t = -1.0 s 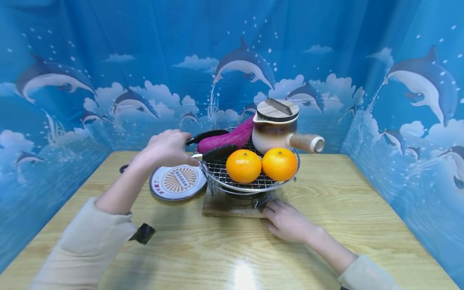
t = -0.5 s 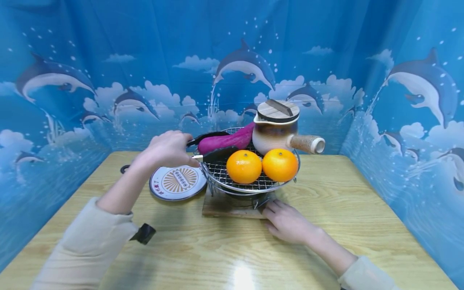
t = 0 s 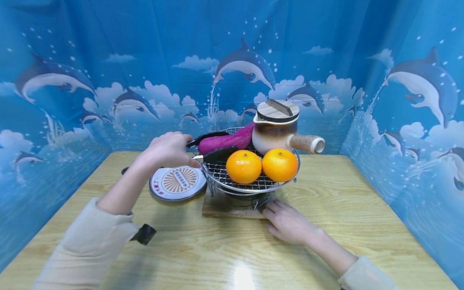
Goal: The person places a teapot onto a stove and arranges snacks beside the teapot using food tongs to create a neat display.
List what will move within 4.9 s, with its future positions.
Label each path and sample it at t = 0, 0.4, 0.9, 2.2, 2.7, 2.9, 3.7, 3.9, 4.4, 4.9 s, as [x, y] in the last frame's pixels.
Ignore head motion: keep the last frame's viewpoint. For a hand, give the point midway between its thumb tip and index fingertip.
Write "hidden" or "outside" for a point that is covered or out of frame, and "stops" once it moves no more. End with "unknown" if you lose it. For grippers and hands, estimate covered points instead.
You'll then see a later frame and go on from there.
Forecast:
black food tongs: [194, 152] [192, 152] [185, 151] [155, 155] [147, 160] [144, 162] [158, 189] [158, 191] [159, 199] [162, 208]
left hand: [195, 152] [194, 153] [189, 151] [159, 151] [150, 157] [147, 160] [159, 188] [160, 191] [162, 197] [163, 210]

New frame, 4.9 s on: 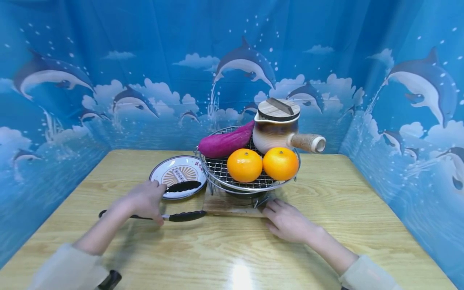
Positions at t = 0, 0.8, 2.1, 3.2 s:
black food tongs: [162, 206] [164, 215] [167, 220] [169, 222]
left hand: [163, 208] [165, 219] [167, 222] [176, 209]

